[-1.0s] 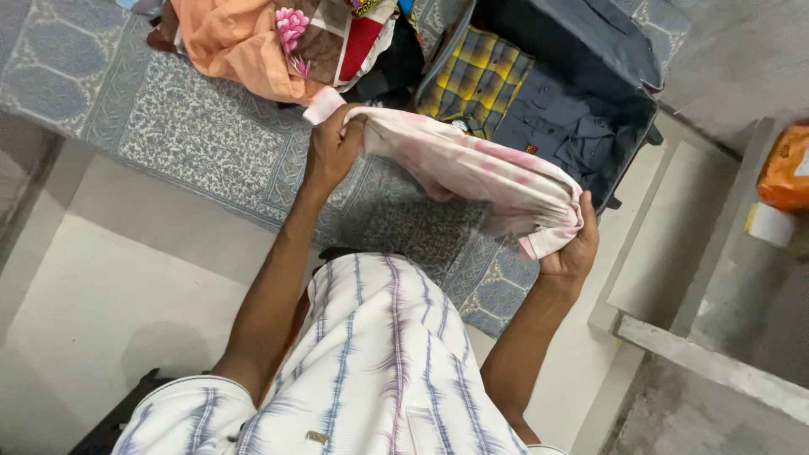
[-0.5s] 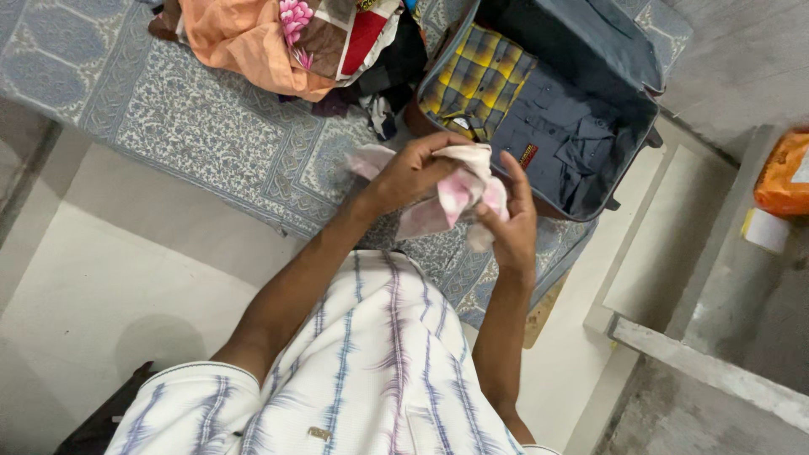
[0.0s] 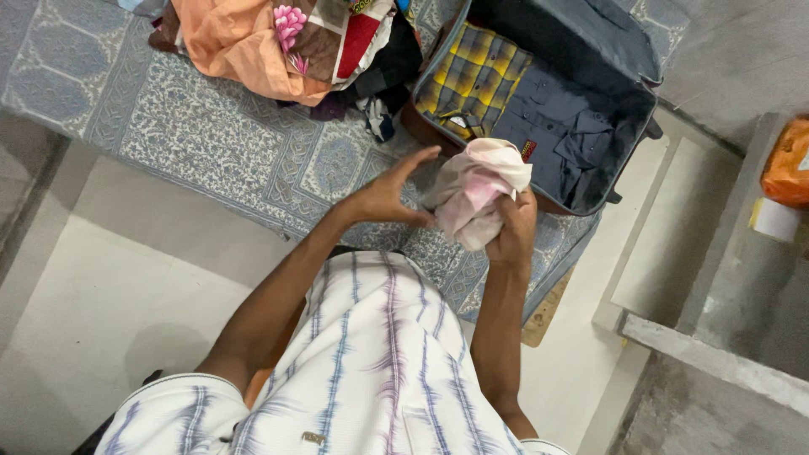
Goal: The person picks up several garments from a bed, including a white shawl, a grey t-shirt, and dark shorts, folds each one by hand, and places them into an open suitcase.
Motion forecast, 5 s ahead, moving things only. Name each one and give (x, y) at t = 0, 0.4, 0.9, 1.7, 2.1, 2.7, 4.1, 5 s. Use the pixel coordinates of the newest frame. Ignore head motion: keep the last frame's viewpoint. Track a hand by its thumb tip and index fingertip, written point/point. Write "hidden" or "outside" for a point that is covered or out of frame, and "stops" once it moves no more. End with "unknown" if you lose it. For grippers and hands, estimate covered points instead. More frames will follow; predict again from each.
white and pink floral cloth: (480, 190) (525, 220) (458, 182) (385, 95) (344, 18) stops
yellow and grey plaid shirt: (474, 78) (474, 78) (474, 78) (474, 78) (474, 78) (443, 86) (419, 121) (422, 121)
left hand: (432, 228)/(436, 147) (437, 216)/(447, 193) (424, 167)/(437, 150) (362, 126)/(361, 95) (309, 105)/(306, 95) (345, 116)/(350, 117) (421, 140)/(422, 131) (433, 169)/(434, 155)
right hand: (499, 194)/(500, 161) (582, 225)/(574, 186) (497, 192)/(482, 182) (406, 64)/(391, 56) (393, 81)/(389, 80) (435, 124)/(449, 115) (447, 166)/(462, 144) (444, 171)/(447, 162)

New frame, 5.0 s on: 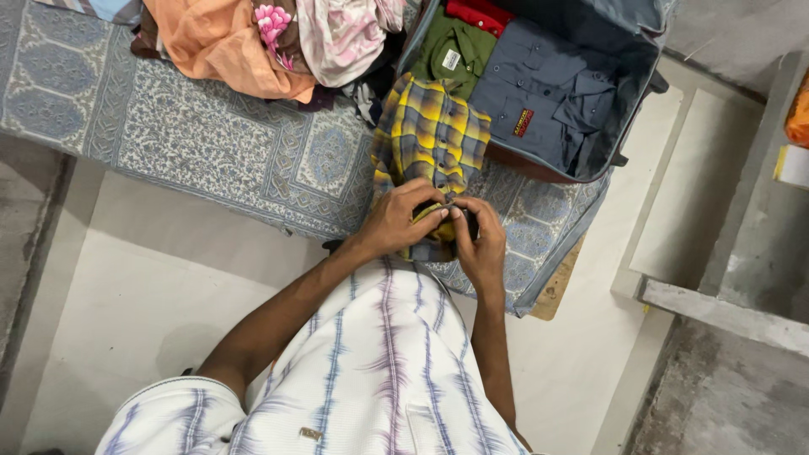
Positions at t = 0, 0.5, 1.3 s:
yellow and grey plaid shirt: (427, 154) (454, 141) (444, 124)
left hand: (444, 214)/(443, 197) (459, 211)/(465, 195) (435, 190)/(440, 186)
right hand: (455, 212)/(458, 202) (471, 207)/(477, 198) (456, 190)/(458, 182)

